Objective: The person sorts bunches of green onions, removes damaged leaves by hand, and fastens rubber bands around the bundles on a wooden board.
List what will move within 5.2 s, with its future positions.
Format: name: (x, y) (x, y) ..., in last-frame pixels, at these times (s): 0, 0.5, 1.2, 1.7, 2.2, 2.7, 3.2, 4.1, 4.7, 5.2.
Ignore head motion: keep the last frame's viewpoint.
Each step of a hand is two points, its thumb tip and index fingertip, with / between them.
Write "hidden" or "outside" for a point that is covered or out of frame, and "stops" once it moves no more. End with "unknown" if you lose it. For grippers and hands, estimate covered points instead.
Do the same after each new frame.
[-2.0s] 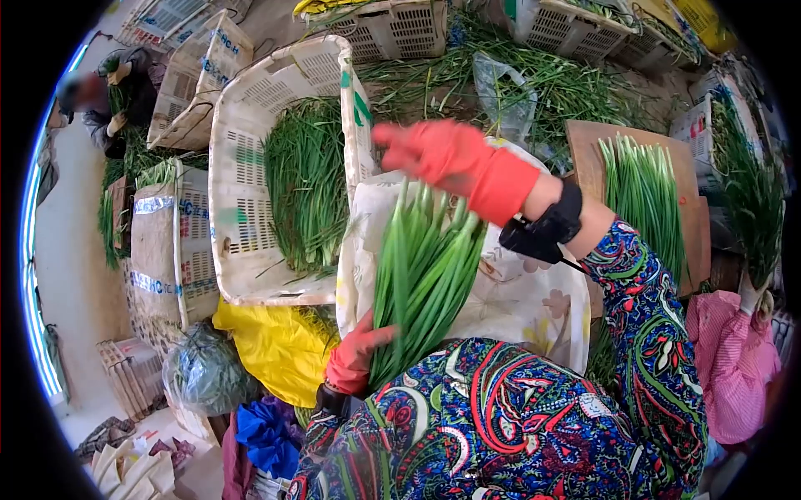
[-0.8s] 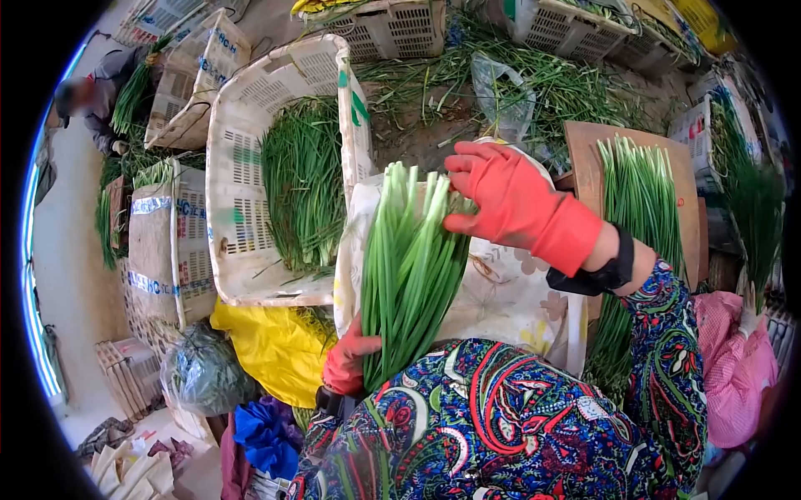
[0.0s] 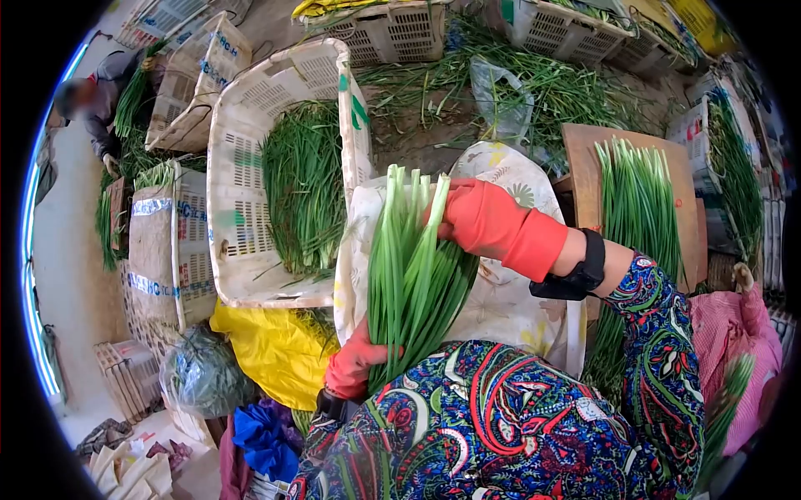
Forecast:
bunch of green onions: (414, 275) (414, 269) (394, 261) (402, 266) (420, 243) (428, 258) (527, 11) (396, 159) (551, 125) (652, 324)
damaged onion leaf: (441, 215) (474, 141) hidden hidden hidden hidden hidden hidden hidden hidden
left hand: (397, 355)/(398, 300) (380, 356)/(387, 318) (350, 335)/(380, 322) (358, 335)/(390, 325) (406, 310)/(399, 262) (420, 262)/(418, 246) (268, 218)/(292, 187) (397, 241)/(422, 243) (487, 251)/(499, 205) (676, 213)/(700, 228)
right hand: (435, 233)/(430, 225) (537, 65)/(534, 45) (473, 154)/(454, 144) (472, 154)/(460, 154) (490, 137)/(439, 121) (443, 162)/(396, 117) unknown

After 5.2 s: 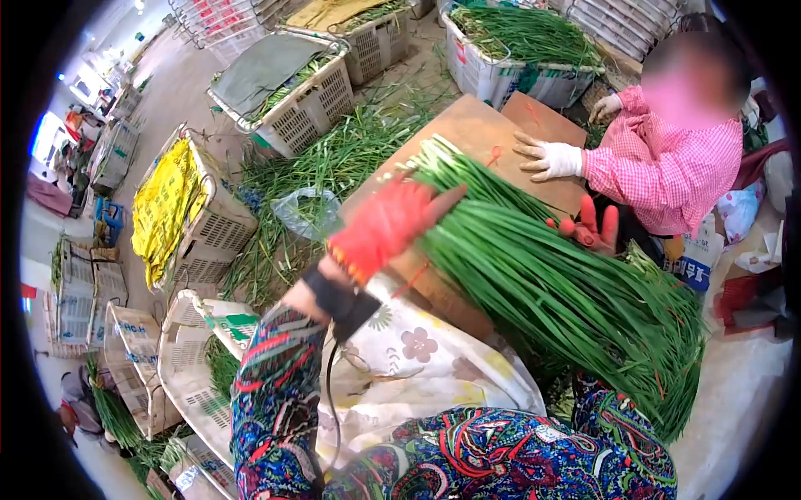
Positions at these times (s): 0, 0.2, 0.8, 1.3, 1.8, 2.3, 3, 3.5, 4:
bunch of green onions: (538, 275) (509, 265) (482, 251) (487, 238) stops
red tie band: (413, 278) (413, 278) (413, 278) (413, 278) (413, 278) (436, 270) (431, 273) (438, 277) (431, 276)
left hand: (423, 206)/(459, 183) (431, 172)/(461, 159) (413, 184)/(445, 168) (431, 270)/(450, 220) (441, 209)/(459, 180) (438, 212)/(457, 180) (433, 237)/(451, 192) (424, 298)/(437, 291) (410, 302)/(417, 295)
right hand: (610, 212)/(580, 198) (605, 218)/(566, 213) (479, 243)/(490, 171) (457, 210)/(467, 162) (449, 183)/(451, 185) (465, 164)/(481, 164) (459, 179)/(457, 178) stops

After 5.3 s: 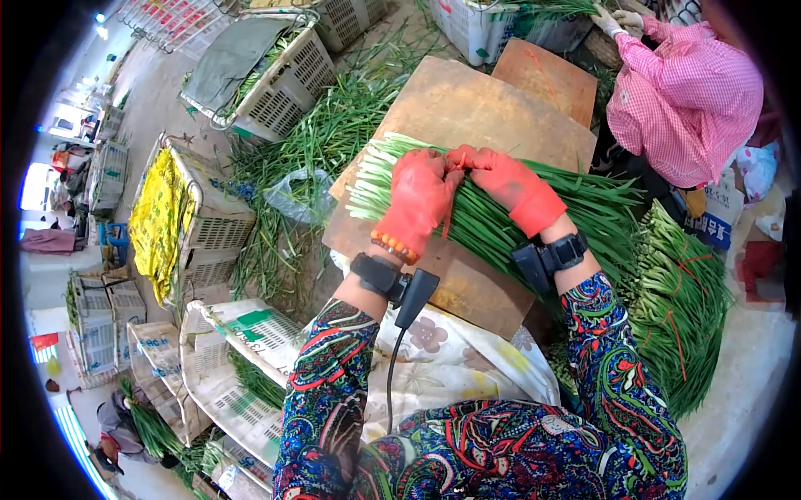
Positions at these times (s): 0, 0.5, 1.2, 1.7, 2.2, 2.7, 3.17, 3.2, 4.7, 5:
bunch of green onions: (488, 206) (488, 206) (488, 206) (496, 244) (488, 238) (479, 4) (483, 115) (482, 139) (465, 171) (460, 165)
red tie band: (452, 187) (473, 215) (461, 210) hidden hidden hidden (386, 213) (399, 214) (429, 203) (425, 202)
left hand: (457, 175)/(449, 169) (465, 198)/(462, 168) (444, 229)/(454, 197) (508, 211)/(483, 201) (504, 247)/(483, 217) (339, 105)/(317, 57) (342, 112)/(361, 113) (327, 130)/(349, 129) (348, 249)/(348, 244) (412, 264)/(403, 243)
right hand: (463, 173)/(448, 165) (460, 181)/(456, 177) (458, 213)/(431, 226) (432, 276)/(420, 272) (453, 295)/(442, 286) (460, 155)/(443, 131) (456, 227)/(448, 229) (457, 229)/(448, 232) (470, 199)/(472, 225) (470, 198)/(465, 220)

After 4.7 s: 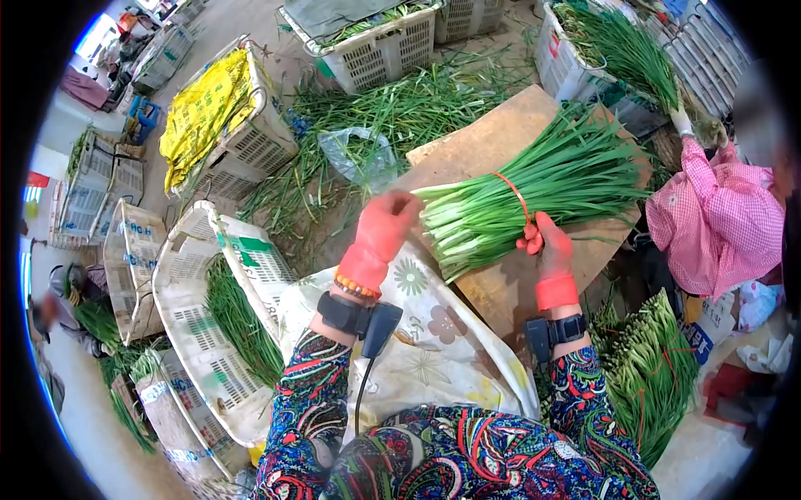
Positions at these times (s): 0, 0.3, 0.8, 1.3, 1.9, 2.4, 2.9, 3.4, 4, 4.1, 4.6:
bunch of green onions: (532, 194) (534, 187) (572, 174) (552, 171) (567, 172) (553, 175) (553, 175) (553, 175) (553, 175) (553, 175) (546, 176)
square wooden board: (519, 212) (519, 212) (519, 212) (519, 212) (519, 212) (521, 209) (519, 204) (523, 207) (531, 202) (521, 190) (521, 190)
left hand: (427, 207)/(424, 203) (482, 245)/(482, 223) (507, 237)/(498, 164) (519, 196)/(494, 171) (518, 208)/(508, 150) (442, 150)/(417, 132) (413, 147)/(412, 151) (429, 147)/(424, 158) (415, 146)/(410, 145) (404, 136)/(401, 131) (471, 245)/(463, 229)
right hand: (543, 215)/(535, 237) (544, 213)/(533, 230) (542, 158)/(532, 169) (545, 211)/(531, 225) (524, 255)/(509, 265) (594, 273)/(582, 264) (576, 264)/(565, 257) (581, 259)/(569, 252) (593, 272)/(588, 257) (611, 282)/(616, 270) (545, 207)/(515, 198)

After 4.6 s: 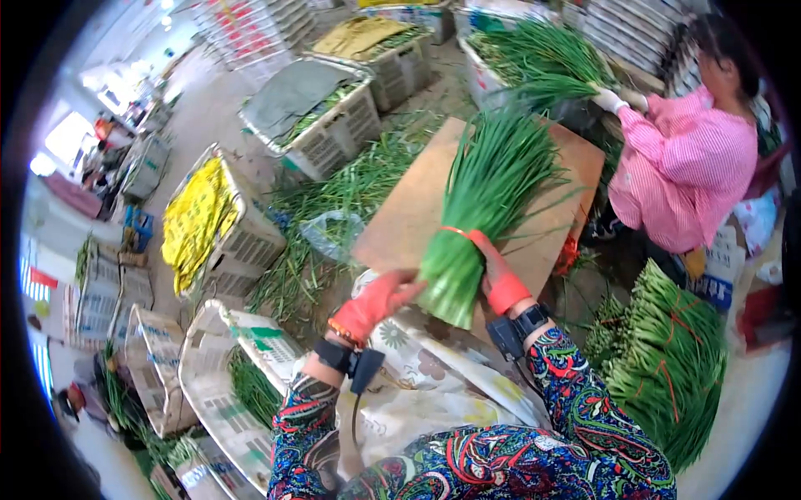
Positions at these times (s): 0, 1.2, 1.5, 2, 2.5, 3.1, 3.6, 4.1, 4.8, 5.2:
bunch of green onions: (482, 206) (240, 396) (234, 428) outside hidden outside outside outside hidden hidden
red tie band: (458, 232) (320, 443) (323, 465) outside outside outside hidden hidden hidden hidden
left hand: (417, 285)/(415, 275) (290, 455)/(274, 426) (298, 481)/(278, 448) outside unknown
right hand: (477, 234)/(453, 235) (164, 332)/(171, 341) (176, 390)/(187, 401) (192, 327)/(201, 321) (296, 486)/(296, 481) (278, 442)/(288, 439) (279, 402)/(289, 397) (329, 321)/(330, 325) (569, 291)/(567, 290) (568, 283)/(567, 289)

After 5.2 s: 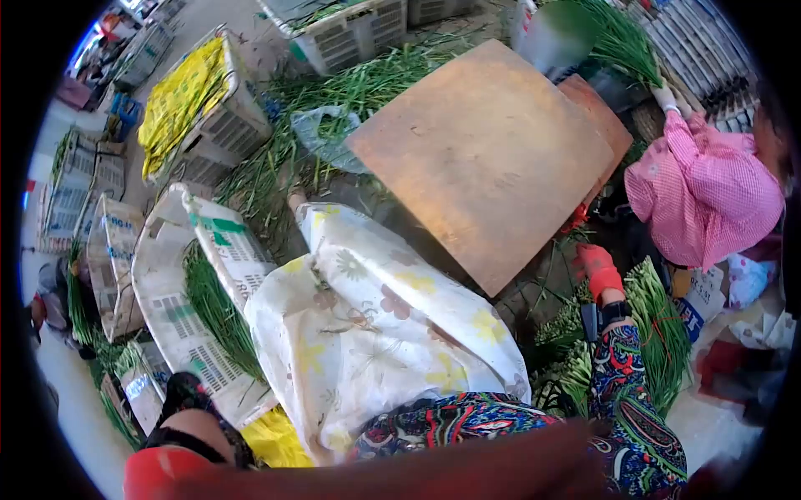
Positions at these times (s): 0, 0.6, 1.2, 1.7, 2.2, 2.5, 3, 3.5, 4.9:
red tie band: hidden hidden (567, 228) (611, 273) (524, 143) (449, 137) (391, 150) hidden hidden
left hand: outside/(434, 453) (178, 292)/(182, 276) (180, 313)/(182, 298) (179, 329)/(183, 317) (176, 351)/(177, 337) (178, 384)/(177, 371) (178, 406)/(174, 391) outside/(139, 499) (178, 361)/(172, 341)
right hand: (576, 247)/(572, 253) (580, 229)/(582, 223) (573, 231)/(574, 234) (622, 279)/(617, 272) (530, 134)/(528, 121) (508, 116)/(511, 108) (417, 139)/(411, 124) (180, 287)/(143, 265) unknown

